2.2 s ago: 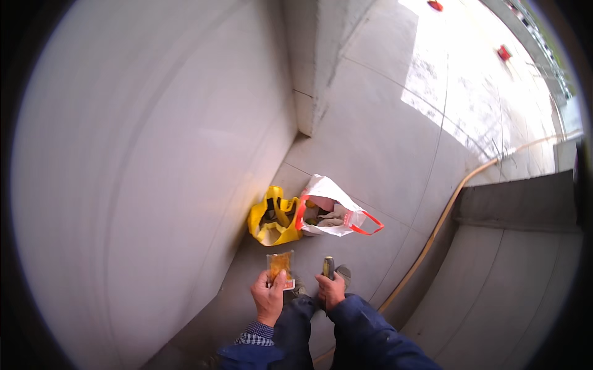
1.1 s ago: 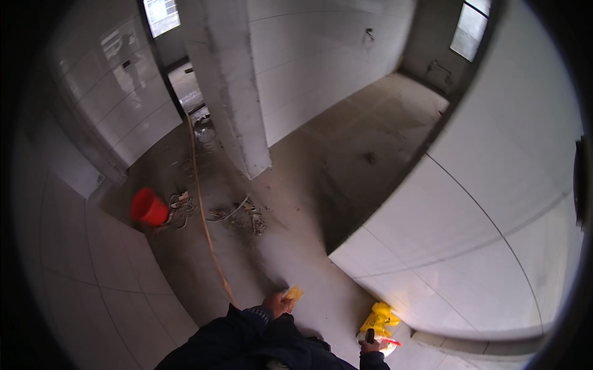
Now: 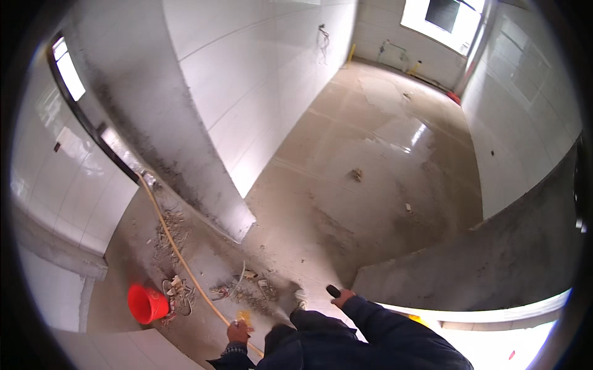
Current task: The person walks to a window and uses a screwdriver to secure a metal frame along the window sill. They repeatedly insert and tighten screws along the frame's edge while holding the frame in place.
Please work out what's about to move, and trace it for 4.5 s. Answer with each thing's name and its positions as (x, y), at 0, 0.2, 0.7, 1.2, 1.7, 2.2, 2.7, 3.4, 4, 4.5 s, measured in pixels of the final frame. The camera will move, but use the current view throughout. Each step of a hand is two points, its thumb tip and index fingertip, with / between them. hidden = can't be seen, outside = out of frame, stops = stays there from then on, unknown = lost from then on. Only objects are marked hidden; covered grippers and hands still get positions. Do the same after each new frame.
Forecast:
small orange plastic packet: (245, 320) (234, 310) (236, 271) (265, 203) (269, 164) (280, 147) (310, 113) (329, 97) (364, 85) (367, 80)
black and yellow screwdriver: (334, 291) (321, 279) (336, 255) (349, 224) (352, 166) (358, 150) (364, 132) (379, 103) (401, 106) (414, 96)
left hand: (240, 319)/(244, 323) (230, 310)/(233, 315) (234, 268)/(231, 272) (265, 195)/(261, 200) (269, 157)/(266, 164) (282, 139)/(279, 144) (311, 107)/(308, 111) (330, 91)/(327, 94) (364, 80)/(361, 82) (368, 75)/(365, 78)
right hand: (328, 301)/(335, 298) (316, 288)/(323, 284) (327, 261)/(334, 264) (339, 225)/(345, 230) (346, 167)/(350, 172) (354, 150)/(358, 155) (358, 129)/(362, 136) (376, 101)/(378, 106) (396, 102)/(400, 109) (410, 94)/(413, 99)

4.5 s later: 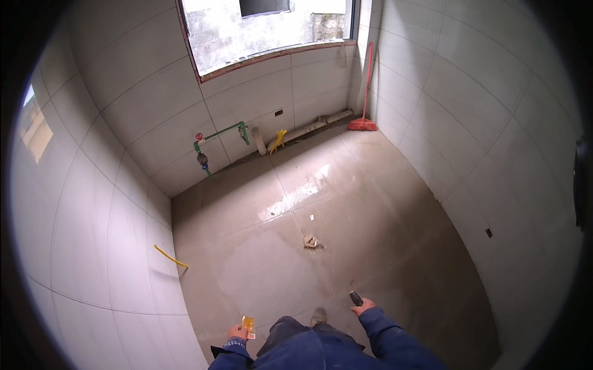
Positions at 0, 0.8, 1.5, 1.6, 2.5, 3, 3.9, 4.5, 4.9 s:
small orange plastic packet: (248, 327) (262, 235) (270, 203) (277, 193) (302, 121) (303, 67) (287, 54) stops
black and yellow screwdriver: (356, 299) (352, 231) (350, 168) (349, 163) (362, 155) (362, 126) (358, 102) (350, 67) (352, 71)
left hand: (246, 328)/(245, 330) (257, 231)/(255, 235) (270, 196)/(268, 200) (276, 185)/(273, 189) (301, 115)/(299, 118) (303, 64)/(302, 64) (291, 44)/(290, 42) (336, 50)/(336, 47) (289, 58)/(283, 56)
right hand: (350, 309)/(356, 304) (344, 236)/(351, 236) (345, 171)/(351, 173) (344, 165)/(349, 167) (354, 158)/(358, 159) (359, 128)/(364, 130) (353, 102)/(358, 105) (346, 66)/(349, 68) (348, 72)/(351, 73)

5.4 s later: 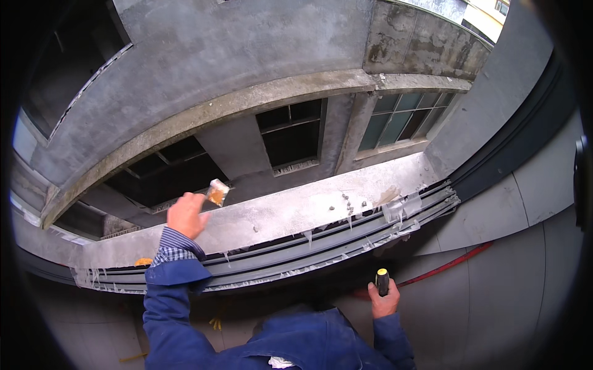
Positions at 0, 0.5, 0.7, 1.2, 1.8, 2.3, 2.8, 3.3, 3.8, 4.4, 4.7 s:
small orange plastic packet: (218, 192) (292, 185) hidden hidden hidden hidden hidden hidden hidden hidden hidden
black and yellow screwdriver: (382, 283) (379, 281) (380, 279) (389, 275) (389, 279) (381, 268) (395, 262) (428, 248) (427, 251) (468, 244) (442, 235)
thin flat metal blade: hidden hidden hidden hidden hidden hidden hidden hidden (401, 257) (406, 246) (404, 247)
left hand: (205, 215)/(201, 200) (253, 234)/(254, 228) (252, 233)/(250, 229) (249, 231)/(243, 228) (262, 226)/(257, 220) (389, 280)/(391, 255) (397, 270)/(401, 248) (397, 275)/(410, 245) (387, 271)/(409, 241) (388, 270)/(403, 246) (387, 270)/(402, 246)
right hand: (370, 284)/(377, 283) (367, 282)/(375, 281) (368, 280)/(375, 278) (379, 275)/(386, 274) (379, 277)/(386, 277) (373, 271)/(386, 262) (385, 270)/(396, 257) (416, 248)/(413, 244) (414, 248)/(414, 243) (454, 233)/(466, 229) (434, 223)/(445, 216)

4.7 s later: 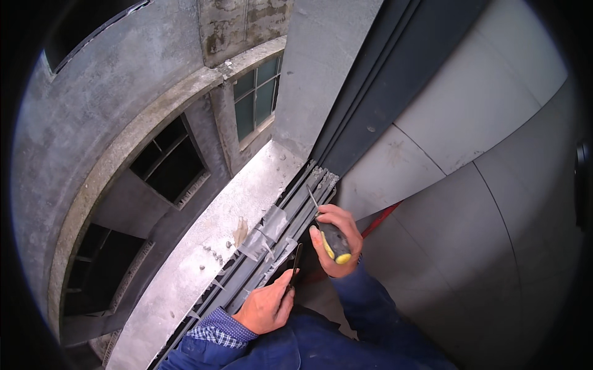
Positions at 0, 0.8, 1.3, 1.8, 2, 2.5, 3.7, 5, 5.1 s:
black and yellow screwdriver: (330, 238) (293, 205) (292, 210) (332, 250) (326, 253) (337, 284) (332, 257) (266, 249) (265, 250)
thin flat metal blade: (296, 265) (291, 270) (285, 266) (283, 261) (300, 276) (293, 293) (295, 287) (286, 187) (284, 189)
left hand: (292, 297)/(291, 269) (290, 298)/(290, 270) (286, 293)/(290, 270) (286, 290)/(290, 276) (292, 295)/(297, 286) (280, 284)/(283, 273) (286, 305)/(274, 311) (271, 192)/(263, 211) (272, 197)/(261, 210)
right hand: (313, 228)/(322, 217) (292, 205)/(291, 185) (288, 206)/(294, 185) (311, 253)/(314, 252) (306, 258)/(307, 257) (316, 292)/(316, 296) (309, 259)/(308, 261) (262, 255)/(269, 236) (262, 254)/(269, 236)

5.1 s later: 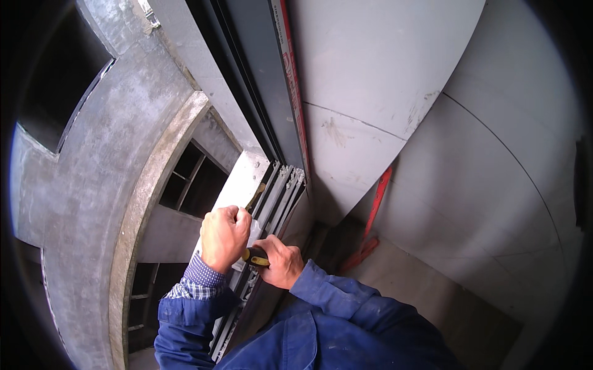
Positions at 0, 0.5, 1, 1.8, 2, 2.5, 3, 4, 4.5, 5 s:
black and yellow screwdriver: (257, 257) (258, 259) (259, 262) (265, 256) (269, 256) (267, 258) (270, 259) (292, 231) (290, 233) (273, 259)
thin flat metal blade: (254, 199) (256, 198) (264, 196) (276, 194) (263, 198) (269, 189) (267, 195) (275, 253) (275, 253) (239, 245)
left hand: (241, 210)/(238, 223) (252, 206)/(246, 219) (265, 204)/(257, 217) (267, 217)/(258, 227) (260, 222)/(254, 229) (271, 205)/(265, 210) (268, 220)/(261, 226) (269, 187)/(274, 173) (276, 191)/(278, 184) (233, 220)/(246, 228)
right hand: (257, 261)/(255, 244) (258, 261)/(257, 245) (261, 261)/(261, 249) (259, 256)/(268, 246) (260, 255)/(267, 244) (259, 259)/(264, 246) (261, 256)/(268, 248) (271, 233)/(275, 233) (270, 236)/(274, 236) (259, 256)/(260, 240)

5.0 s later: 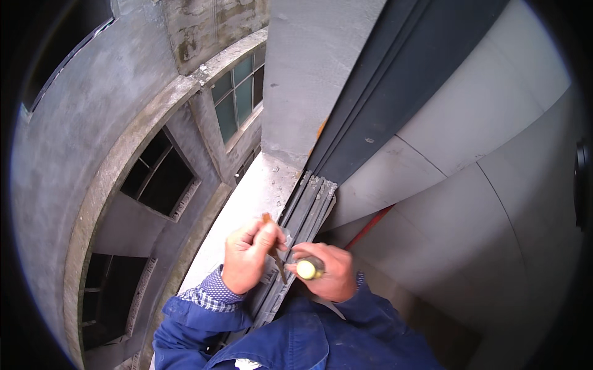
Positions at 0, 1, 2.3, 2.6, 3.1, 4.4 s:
black and yellow screwdriver: (309, 267) (275, 249) (283, 218) (283, 221) (284, 217) (286, 217)
thin flat metal blade: (276, 253) hidden (262, 227) (264, 229) (266, 224) (270, 224)
left hand: (272, 227)/(281, 236) (285, 266)/(270, 238) (281, 232)/(276, 235) (283, 235)/(275, 237) (286, 230)/(281, 236) (285, 229)/(282, 236)
right hand: (291, 265)/(297, 249) (276, 242)/(273, 219) (305, 190)/(306, 175) (303, 188)/(305, 176) (305, 183)/(308, 176) (310, 185)/(311, 175)

